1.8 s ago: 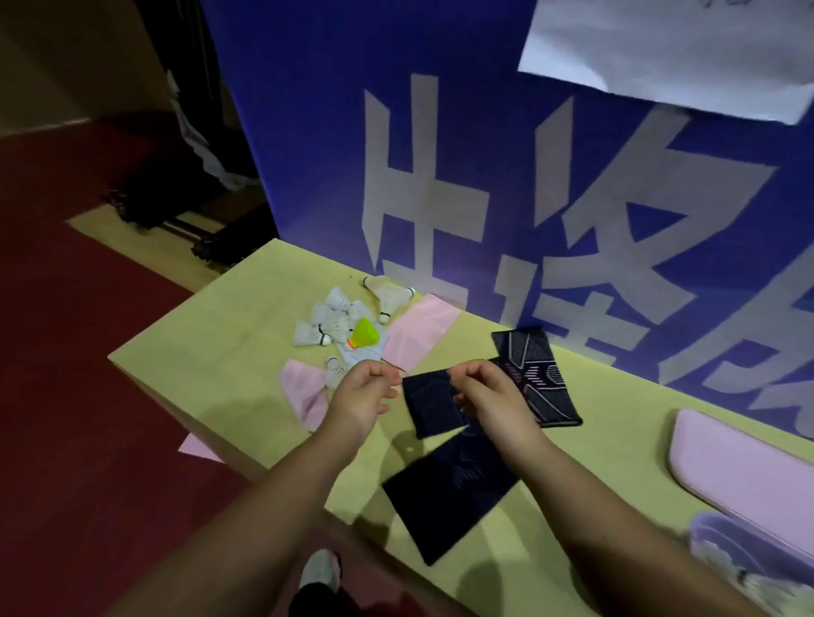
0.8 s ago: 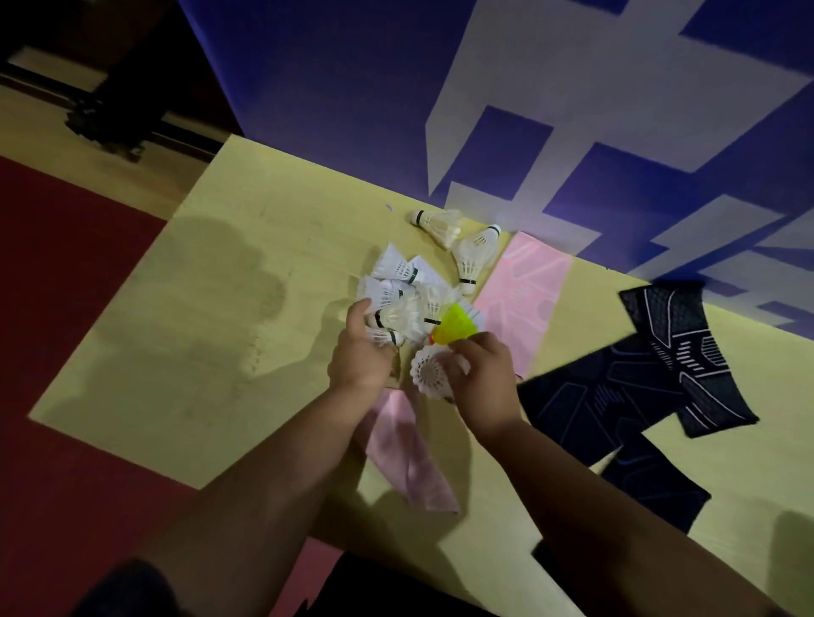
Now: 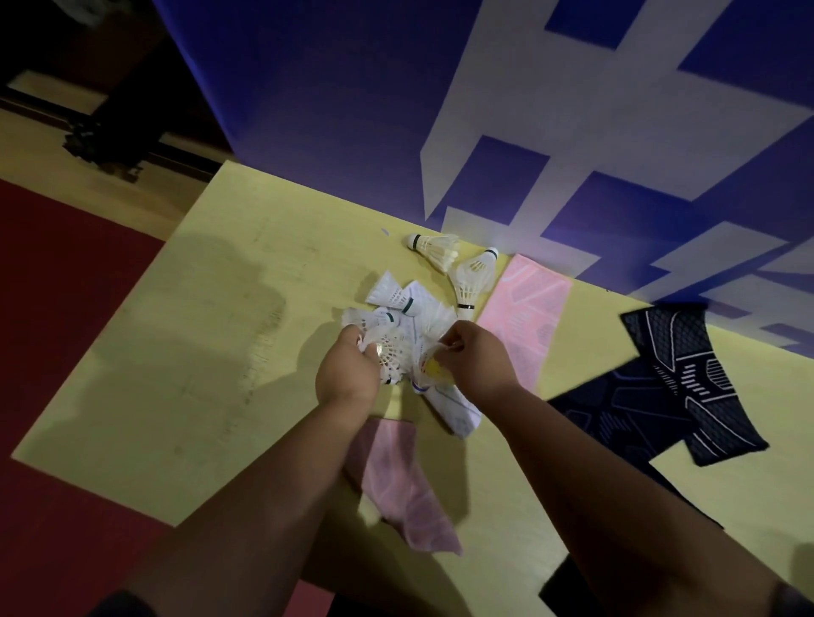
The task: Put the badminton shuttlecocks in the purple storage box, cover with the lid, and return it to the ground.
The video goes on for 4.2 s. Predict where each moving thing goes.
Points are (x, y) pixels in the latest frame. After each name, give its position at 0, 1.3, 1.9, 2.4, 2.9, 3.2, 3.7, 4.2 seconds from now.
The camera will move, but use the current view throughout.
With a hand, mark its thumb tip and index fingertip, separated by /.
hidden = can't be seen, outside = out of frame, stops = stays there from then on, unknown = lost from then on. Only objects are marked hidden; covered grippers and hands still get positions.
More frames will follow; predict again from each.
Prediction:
neon yellow shuttlecock: (436, 365) outside outside outside outside outside outside outside
bunch of white shuttlecocks: (379, 343) outside outside outside outside outside outside outside
white shuttlecock with blue band: (432, 356) outside outside outside outside outside outside hidden
left hand: (368, 342)/(355, 327) outside outside outside outside outside outside outside
right hand: (446, 353)/(444, 351) outside outside outside outside outside outside outside

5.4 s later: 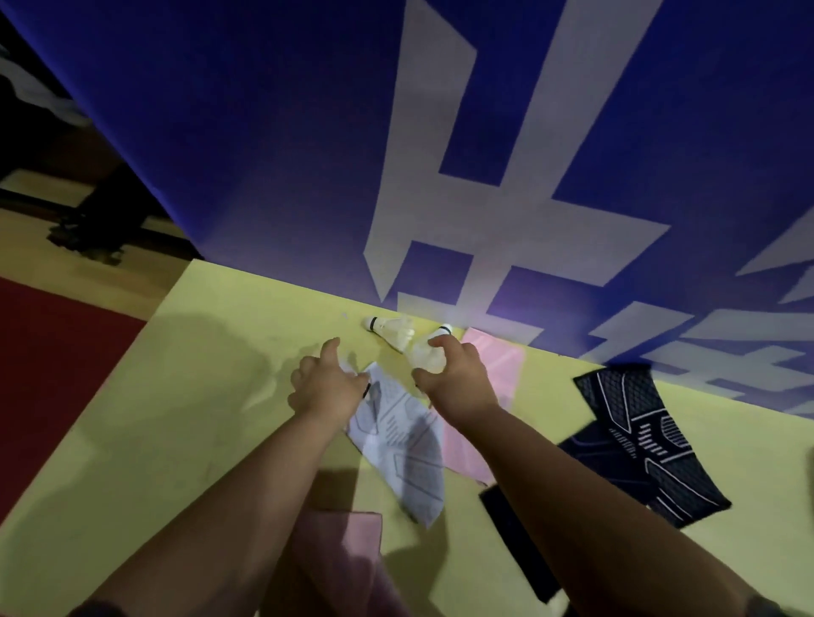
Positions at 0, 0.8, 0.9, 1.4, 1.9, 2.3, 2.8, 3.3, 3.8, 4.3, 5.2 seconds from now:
white shuttlecock: (346, 371) (381, 305) (389, 302) (721, 535) hidden hidden outside outside outside hidden hidden
cream feather shuttlecock: (390, 329) (407, 337) (419, 334) (607, 404) outside outside outside outside outside outside outside
pair of white shuttlecocks: (431, 351) (441, 366) (454, 366) (771, 551) hidden hidden outside outside outside outside outside
left hand: (364, 370)/(334, 340) (391, 364)/(395, 331) (403, 363)/(400, 328) (643, 458)/(600, 412) outside outside outside outside outside outside outside
right hand: (415, 372)/(428, 344) (429, 381)/(446, 358) (437, 382)/(456, 357) (661, 490)/(712, 449) outside outside outside outside outside outside outside

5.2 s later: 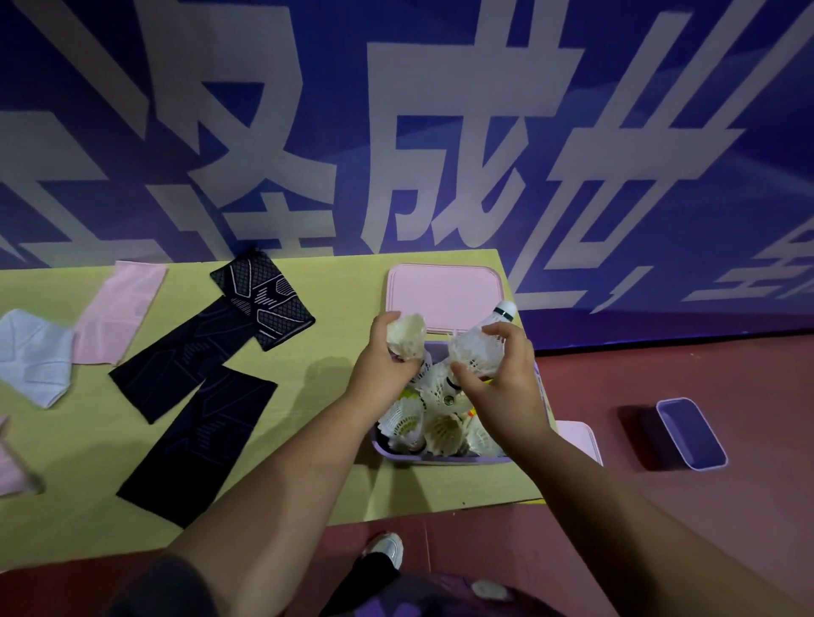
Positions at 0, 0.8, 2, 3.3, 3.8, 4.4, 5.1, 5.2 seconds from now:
cream feather shuttlecock: (406, 337) (419, 358) stops
pair of white shuttlecocks: (478, 349) (455, 345) (463, 360) (453, 389) stops
left hand: (423, 356)/(404, 316) (430, 448)/(400, 439) (457, 398)/(445, 353) (420, 405)/(411, 366) (428, 407)/(411, 379) (420, 277)/(417, 278) (396, 286)/(371, 290) (397, 284)/(374, 290)
right hand: (457, 362)/(484, 330) (435, 360)/(460, 326) (434, 378)/(468, 349) (469, 426)/(476, 393) (468, 419)/(502, 370) (476, 313)/(489, 299) (478, 305)/(492, 310) (476, 307)/(492, 310)

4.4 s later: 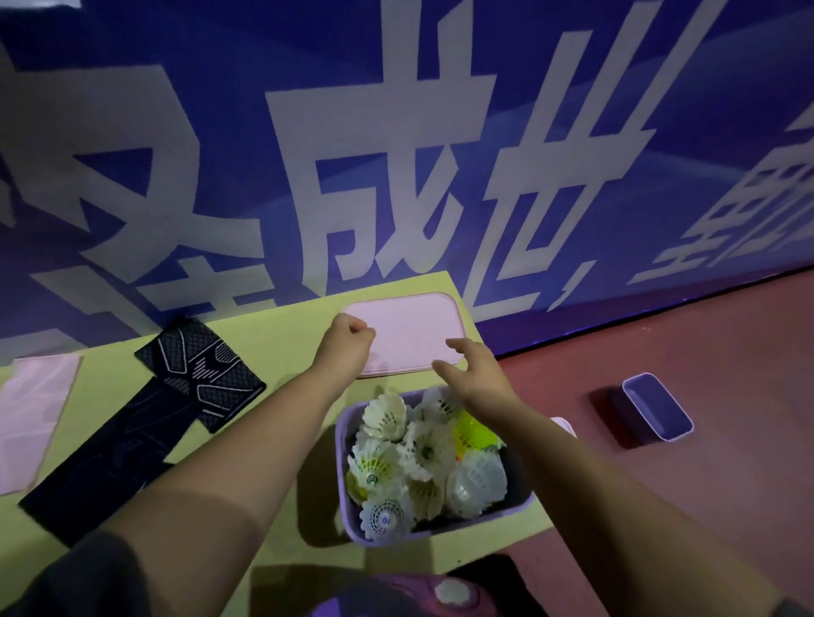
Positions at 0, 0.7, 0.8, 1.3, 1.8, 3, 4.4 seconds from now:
purple storage box: (432, 471) (432, 471) (432, 471) (432, 471) (432, 471) (450, 505) hidden
pink box lid: (404, 333) (401, 333) (401, 333) (393, 329) (405, 354) (455, 436) outside
left hand: (370, 328)/(367, 328) (348, 332)/(322, 338) (348, 329)/(325, 337) (337, 333)/(331, 335) (324, 367)/(311, 339) (367, 400)/(359, 413) (770, 381)/(739, 381)
right hand: (435, 360)/(447, 339) (437, 336)/(453, 337) (436, 337)/(452, 336) (446, 329)/(447, 339) (495, 350)/(494, 348) (537, 426)/(532, 425) outside

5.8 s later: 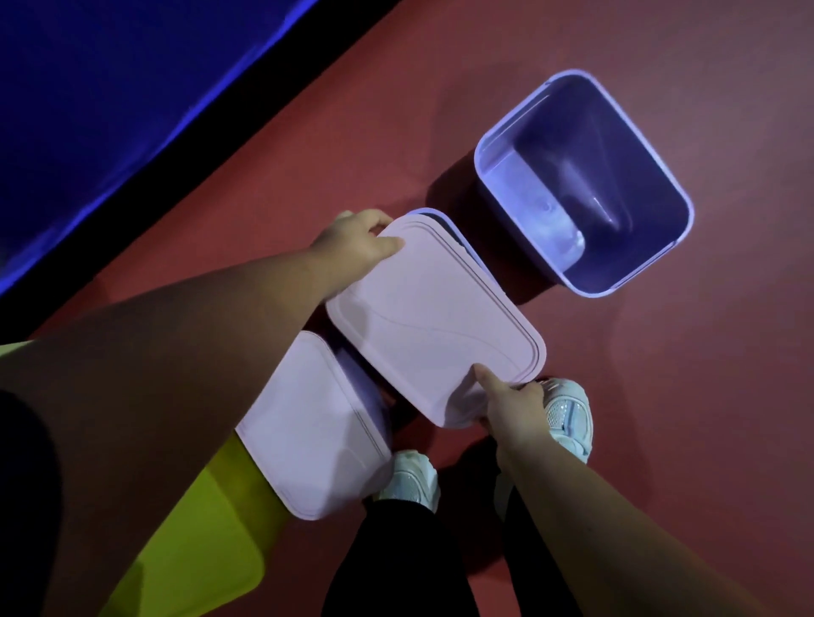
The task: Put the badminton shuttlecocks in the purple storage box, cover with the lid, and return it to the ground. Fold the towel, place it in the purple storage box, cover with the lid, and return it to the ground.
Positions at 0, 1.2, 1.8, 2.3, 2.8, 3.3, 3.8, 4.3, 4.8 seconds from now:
left hand: (397, 238)/(394, 226) (405, 216)/(397, 204) (418, 190)/(399, 175) (494, 147)/(485, 110) (509, 130)/(505, 118) unknown
right hand: (469, 360)/(499, 378) (488, 347)/(525, 356) (530, 336)/(563, 359) (613, 286)/(639, 292) (633, 277)/(643, 267) unknown

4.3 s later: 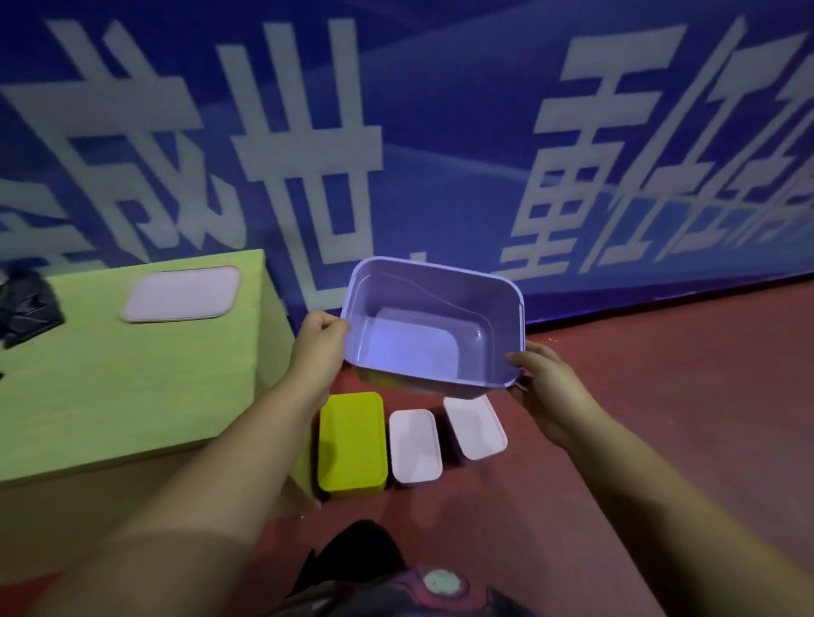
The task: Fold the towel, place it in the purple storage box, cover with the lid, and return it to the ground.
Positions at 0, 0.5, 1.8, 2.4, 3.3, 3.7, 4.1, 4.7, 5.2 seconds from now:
purple storage box: (432, 326) (162, 339) (140, 332) stops
black patterned fabric sleeve: (28, 305) (28, 305) (28, 305) (28, 305) (23, 305) (48, 320) outside outside outside
left hand: (343, 322)/(342, 327) (38, 351)/(30, 360) outside outside outside outside outside outside outside
right hand: (509, 359)/(503, 346) (207, 341)/(194, 336) (16, 301)/(30, 292) outside (4, 319)/outside (37, 320)/(61, 316) outside outside outside

